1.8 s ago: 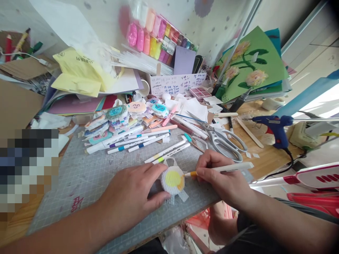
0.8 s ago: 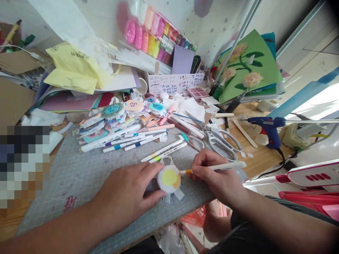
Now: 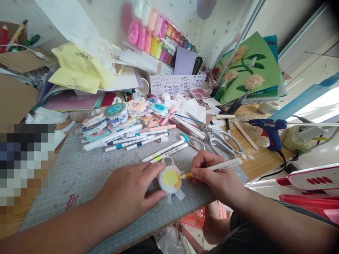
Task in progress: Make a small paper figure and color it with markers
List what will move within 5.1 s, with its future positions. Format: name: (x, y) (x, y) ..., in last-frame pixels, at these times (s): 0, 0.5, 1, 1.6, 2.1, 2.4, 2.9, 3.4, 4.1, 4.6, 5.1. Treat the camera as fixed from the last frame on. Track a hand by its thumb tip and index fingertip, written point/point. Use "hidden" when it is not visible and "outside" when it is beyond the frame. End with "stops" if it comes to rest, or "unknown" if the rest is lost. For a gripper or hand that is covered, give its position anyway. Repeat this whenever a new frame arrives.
round paper figure with yellow center: (171, 179) (171, 179) (171, 179) (171, 180) (162, 186) stops
white marker with orange tip: (212, 169) (213, 167) (211, 165) (215, 165) (212, 174) (205, 175) (205, 173) (203, 172) (204, 171) (205, 171) (206, 172)
left hand: (163, 189)/(165, 169) (163, 190)/(166, 170) (163, 190)/(165, 170) (160, 189)/(167, 169) (144, 202)/(165, 169) (149, 196)/(163, 173) (149, 194)/(163, 175) stops
right hand: (190, 169)/(196, 174) (191, 168)/(198, 173) (192, 167)/(198, 172) (198, 167)/(205, 171) (190, 176)/(196, 177) (183, 176)/(190, 179) (184, 176)/(192, 180) (183, 175)/(191, 180) (184, 174)/(193, 178) stops

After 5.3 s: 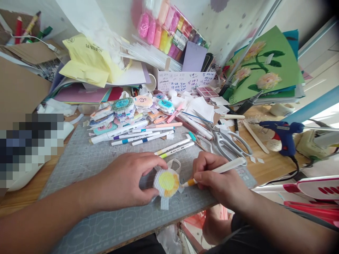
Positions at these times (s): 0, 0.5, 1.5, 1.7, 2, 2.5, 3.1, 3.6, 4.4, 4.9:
white marker with orange tip: (215, 172) (214, 169) (213, 168) (213, 168) (212, 169) (213, 171) (211, 172) (211, 170) stops

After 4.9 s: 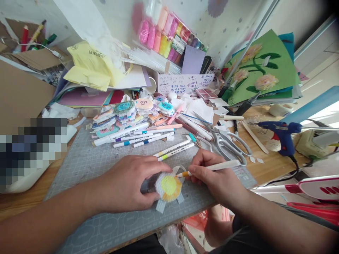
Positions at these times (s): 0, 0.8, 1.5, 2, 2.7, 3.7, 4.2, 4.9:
white marker with orange tip: (209, 169) (211, 169) (212, 169) (210, 169) (217, 168) (211, 172) stops
left hand: (155, 193)/(172, 175) (155, 192)/(172, 175) (156, 191)/(172, 174) (155, 193)/(172, 175) (158, 183)/(166, 161) (159, 194)/(167, 173) stops
right hand: (190, 168)/(199, 174) (191, 168)/(200, 174) (192, 169)/(200, 174) (190, 169)/(199, 173) (200, 164)/(210, 173) (190, 172)/(200, 176) stops

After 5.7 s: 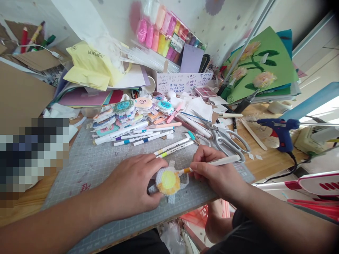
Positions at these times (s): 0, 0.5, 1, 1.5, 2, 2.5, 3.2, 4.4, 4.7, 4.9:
white marker with orange tip: (209, 164) (209, 165) (209, 165) (210, 166) (207, 165) (207, 164) (212, 162) (210, 176) (209, 171) (210, 173)
left hand: (158, 189)/(168, 170) (157, 189)/(167, 170) (157, 189)/(167, 170) (157, 189)/(167, 170) (156, 189)/(167, 171) (155, 187)/(167, 170) (146, 182)/(174, 160) (160, 192)/(168, 169) stops
right hand: (191, 167)/(200, 171) (192, 167)/(201, 171) (190, 167)/(199, 170) (190, 167)/(200, 171) (189, 167)/(199, 170) (189, 167)/(199, 169) (197, 157)/(205, 163) (187, 176)/(199, 177) stops

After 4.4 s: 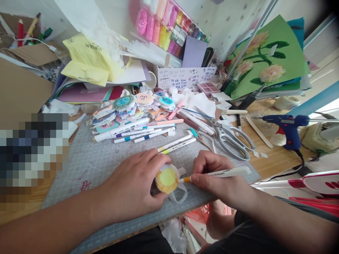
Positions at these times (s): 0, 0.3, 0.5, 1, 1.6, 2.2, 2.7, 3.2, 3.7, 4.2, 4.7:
white marker with orange tip: (214, 174) (213, 169) (214, 171) (215, 169) (216, 168) (215, 172) (216, 167) (213, 167) (216, 167) stops
right hand: (190, 174)/(202, 176) (191, 172)/(202, 173) (191, 172)/(203, 174) (192, 172)/(205, 175) (194, 168)/(204, 172) (194, 171)/(205, 174) (193, 167)/(203, 171) (194, 167)/(203, 171) (194, 167)/(204, 171) (195, 171)/(206, 173) (193, 168)/(204, 172)

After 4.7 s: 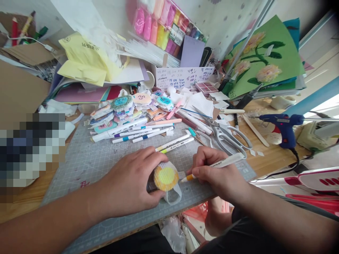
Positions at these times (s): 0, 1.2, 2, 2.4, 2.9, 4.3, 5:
left hand: (159, 188)/(168, 166) (159, 188)/(168, 165) (158, 188)/(168, 165) (159, 187)/(168, 165) (159, 188)/(169, 165) (157, 182)/(169, 163) (157, 182)/(169, 163)

